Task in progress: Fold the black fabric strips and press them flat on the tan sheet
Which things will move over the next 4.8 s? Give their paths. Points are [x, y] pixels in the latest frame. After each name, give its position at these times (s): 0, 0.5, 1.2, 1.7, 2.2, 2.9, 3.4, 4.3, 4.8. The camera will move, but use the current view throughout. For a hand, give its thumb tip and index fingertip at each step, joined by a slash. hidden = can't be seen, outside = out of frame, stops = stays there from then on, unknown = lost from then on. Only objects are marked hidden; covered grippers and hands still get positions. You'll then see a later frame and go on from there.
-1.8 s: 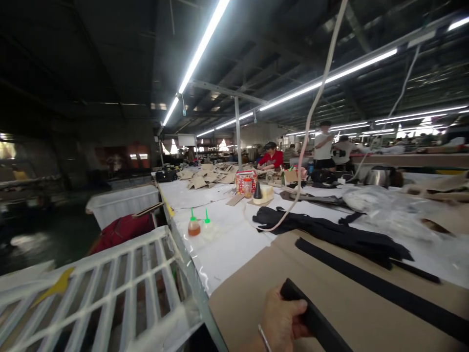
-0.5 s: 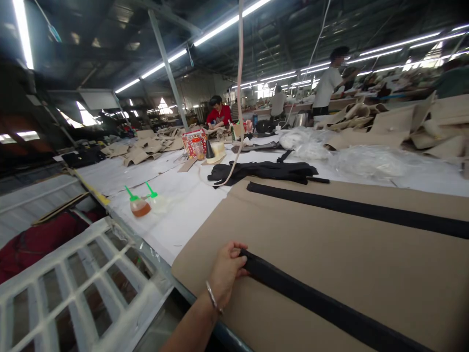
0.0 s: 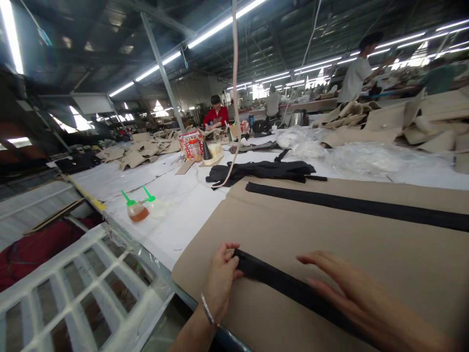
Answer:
black fabric strip: [300, 291] [311, 294] [313, 292] [312, 292] [304, 288] [300, 285] [299, 285] [297, 285] [241, 268]
left hand: [253, 257]/[248, 248] [235, 257]/[238, 246] [236, 274]/[244, 264] [234, 273]/[245, 265] [234, 271]/[244, 263] [233, 271]/[243, 263] [233, 271]/[243, 262] [230, 273]/[242, 261] [231, 270]/[239, 260]
right hand: [315, 279]/[310, 264] [264, 266]/[255, 263] [254, 259]/[247, 258] [254, 259]/[246, 259] [252, 257]/[243, 260] [253, 263]/[241, 259] [255, 262]/[240, 259] [255, 262]/[239, 257] [254, 262]/[239, 255]

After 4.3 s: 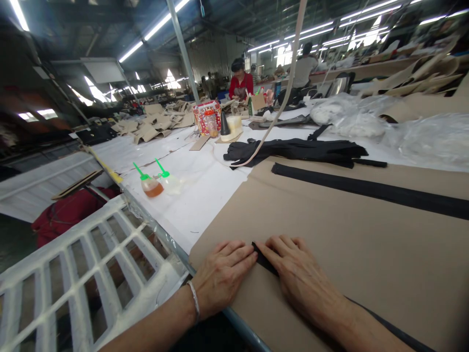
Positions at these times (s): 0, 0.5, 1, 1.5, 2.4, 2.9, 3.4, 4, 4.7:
black fabric strip: [353, 304] [269, 264] [264, 263] [259, 261] [271, 264] [273, 264] [272, 263] [293, 272] outside
left hand: [256, 269]/[270, 257] [257, 266]/[266, 255] [256, 266]/[266, 254] [253, 266]/[264, 254] [253, 261]/[267, 255] [252, 259]/[271, 247] [258, 260]/[276, 252] [262, 264]/[287, 259] [306, 290]/[328, 279]
right hand: [285, 259]/[265, 250] [284, 259]/[264, 247] [284, 260]/[265, 250] [281, 260]/[263, 251] [294, 264]/[287, 268] [295, 264]/[290, 269] [302, 269]/[288, 266] [328, 286]/[316, 285] [349, 301]/[337, 298]

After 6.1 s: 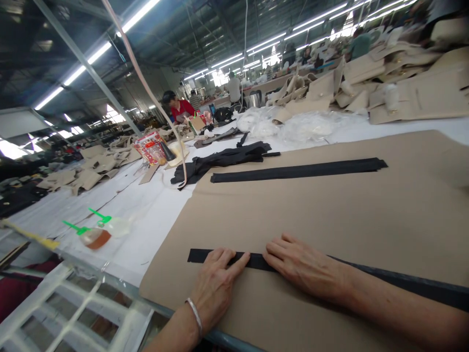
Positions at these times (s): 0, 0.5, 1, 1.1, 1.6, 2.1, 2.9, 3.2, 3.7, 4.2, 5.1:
black fabric strip: [333, 262] [298, 268] [311, 270] [312, 266] [331, 268] [341, 269] [374, 274] [338, 268] [353, 272] [367, 275] [393, 282]
left hand: [240, 270]/[260, 254] [240, 271]/[264, 255] [293, 277]/[310, 269] [293, 277]/[310, 266] [290, 277]/[319, 262] [294, 275]/[326, 266] [344, 280]/[378, 276] [381, 294]/[409, 286] [387, 291]/[426, 285] [400, 291]/[443, 292] [439, 302]/outside
right hand: [284, 264]/[280, 267] [323, 267]/[317, 277] [324, 270]/[327, 279] [328, 271]/[332, 279] [357, 277]/[361, 286] [391, 285]/[387, 293] [446, 299]/[425, 294] [451, 300]/[447, 302] outside outside outside

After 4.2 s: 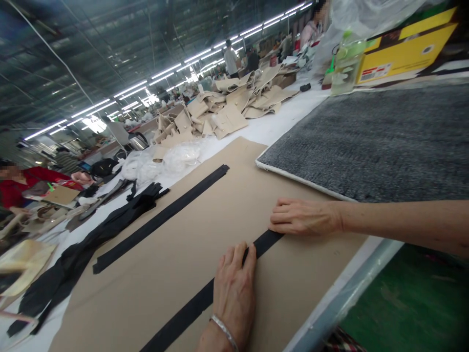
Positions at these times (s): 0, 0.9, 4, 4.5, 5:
black fabric strip: [208, 293] [223, 278] [194, 217] [209, 192] [209, 192]
left hand: [248, 269]/[264, 247] [262, 258]/[277, 232] [112, 257]/[116, 253] unknown
right hand: [290, 230]/[289, 233] [309, 219]/[301, 223] [218, 184]/[213, 183] [258, 213]/[248, 211] unknown

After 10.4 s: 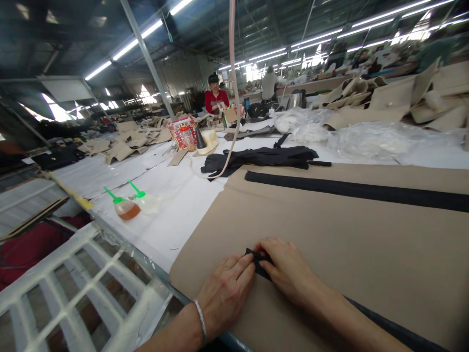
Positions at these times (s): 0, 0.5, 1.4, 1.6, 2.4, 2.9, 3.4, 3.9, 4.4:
black fabric strip: [352, 305] [347, 302] [337, 299] [334, 295] [270, 272] [276, 275] [298, 287] [341, 310] outside
left hand: [258, 279]/[268, 268] [256, 279]/[264, 264] [251, 276]/[261, 262] [249, 274]/[261, 260] [253, 269]/[269, 259] [259, 271]/[279, 262] [256, 270]/[282, 264] [251, 269]/[279, 265] [359, 328]/[385, 321]
right hand: [276, 263]/[266, 258] [275, 260]/[266, 260] [274, 268]/[260, 259] [273, 267]/[256, 256] [289, 273]/[281, 276] [303, 282]/[290, 278] [343, 302]/[324, 302] [407, 341]/[374, 332] [393, 337]/[384, 339]

